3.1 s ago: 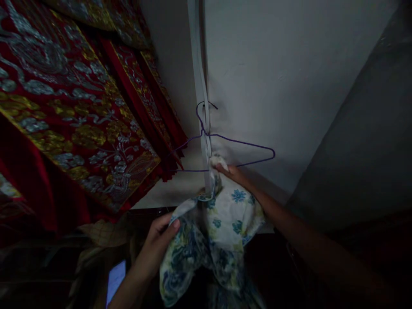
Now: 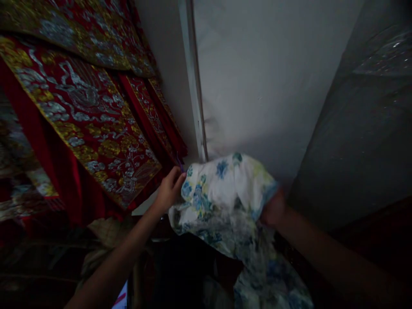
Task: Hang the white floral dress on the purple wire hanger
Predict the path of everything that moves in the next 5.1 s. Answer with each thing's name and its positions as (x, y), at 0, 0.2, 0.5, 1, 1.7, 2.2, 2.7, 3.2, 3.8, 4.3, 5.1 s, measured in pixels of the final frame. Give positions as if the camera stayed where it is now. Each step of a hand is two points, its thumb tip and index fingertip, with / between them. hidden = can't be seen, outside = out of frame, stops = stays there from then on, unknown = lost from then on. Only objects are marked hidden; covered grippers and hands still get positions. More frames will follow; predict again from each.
white floral dress: (232, 215) (240, 266) (200, 263) (207, 232) (208, 227) (204, 228) (211, 219) (219, 218) (223, 221) (205, 214) (209, 263)
purple wire hanger: (182, 169) (181, 187) (175, 190) (208, 167) (208, 164) stops
left hand: (184, 173)/(181, 176) (186, 183)/(180, 183) (182, 171)/(199, 180) (179, 192)/(194, 194) (192, 246)/(192, 240) (200, 256)/(193, 245) (228, 252)/(230, 260) (235, 265)/(240, 275) (206, 160)/(208, 163) unknown

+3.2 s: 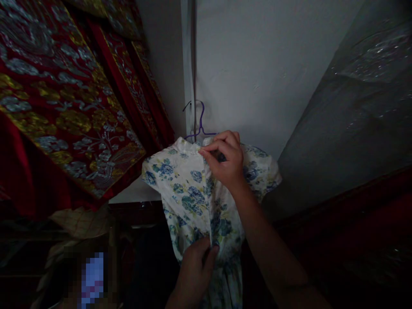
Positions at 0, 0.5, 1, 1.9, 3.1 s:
white floral dress: (206, 206) (212, 209) (192, 203) (194, 250) (200, 220)
left hand: (217, 248)/(221, 257) (199, 146)/(200, 149) unknown
right hand: (202, 148)/(204, 151) (202, 169)/(202, 174) (188, 222)/(191, 227) (196, 248)/(186, 230) (217, 165)/(228, 177)

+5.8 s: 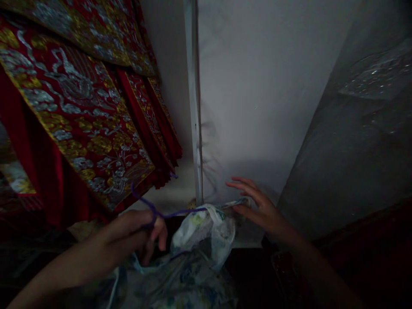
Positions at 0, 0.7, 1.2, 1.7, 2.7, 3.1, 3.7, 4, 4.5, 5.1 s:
white floral dress: (187, 270) (197, 212) (208, 219) (200, 218) (204, 217) (202, 216) (202, 221) (206, 226) (206, 231) (212, 215)
purple wire hanger: (161, 221) (182, 146) (198, 164) stops
left hand: (156, 234)/(156, 246) (151, 199)/(145, 192) (184, 212)/(172, 201) (180, 202)/(181, 211) (202, 262)/(202, 247) (202, 256)/(207, 260) (217, 272)/(221, 288) (220, 277)/(224, 290) (199, 176)/(203, 171) (167, 219)/(165, 219)
right hand: (234, 207)/(230, 196) (243, 142)/(233, 148) (255, 179)/(245, 177) (250, 210)/(254, 209) (199, 247)/(199, 268) (202, 249)/(203, 276) (207, 174)/(210, 185) (210, 161)/(213, 175) (206, 172)/(207, 189) (202, 236)/(207, 261)

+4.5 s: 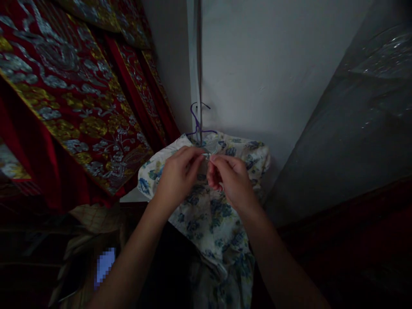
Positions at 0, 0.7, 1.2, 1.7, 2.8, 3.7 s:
white floral dress: (209, 210) (212, 197) (226, 248) (209, 221) (202, 225) (203, 214)
left hand: (202, 159)/(206, 153) (168, 202)/(167, 202) (218, 228)/(225, 229) (191, 224)/(193, 232) unknown
right hand: (209, 155)/(210, 172) (204, 216)/(208, 237) (228, 211)/(210, 217) (206, 172)/(203, 166) (228, 185)/(227, 185) (234, 190)/(234, 188)

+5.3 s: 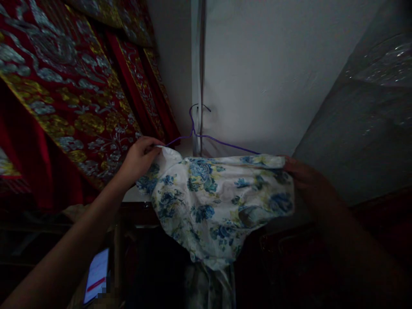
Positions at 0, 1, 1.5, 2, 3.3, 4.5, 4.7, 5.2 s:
white floral dress: (209, 210) (210, 194) (171, 248) (200, 206) (193, 218) (195, 215) (190, 215) (195, 208)
purple wire hanger: (200, 150) (169, 132) (139, 205) (224, 164) (207, 154) stops
left hand: (160, 148)/(164, 146) (157, 150)/(156, 155) (188, 163)/(203, 176) unknown
right hand: (265, 151)/(262, 154) (288, 151)/(239, 139) (206, 207)/(207, 173) (255, 183)/(261, 172) (199, 227)/(201, 234) (219, 224)/(214, 237) (226, 221)/(225, 242) (205, 232)/(207, 252)

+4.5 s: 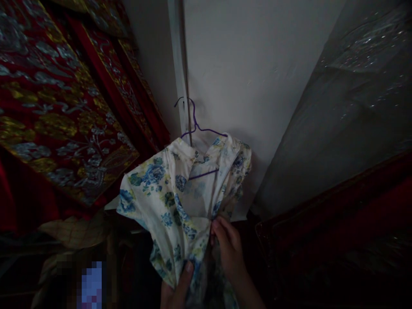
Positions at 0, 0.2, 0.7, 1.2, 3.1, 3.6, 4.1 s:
white floral dress: (190, 215) (185, 216) (189, 208) (190, 214) (196, 247) (201, 248) (204, 250)
left hand: (185, 259)/(179, 254) (165, 253)/(153, 250) (201, 240)/(202, 241) (195, 242)/(197, 251) (208, 253)/(215, 231) unknown
right hand: (215, 222)/(211, 235) (222, 218)/(222, 239) (201, 232)/(205, 253) (194, 155)/(203, 167) unknown

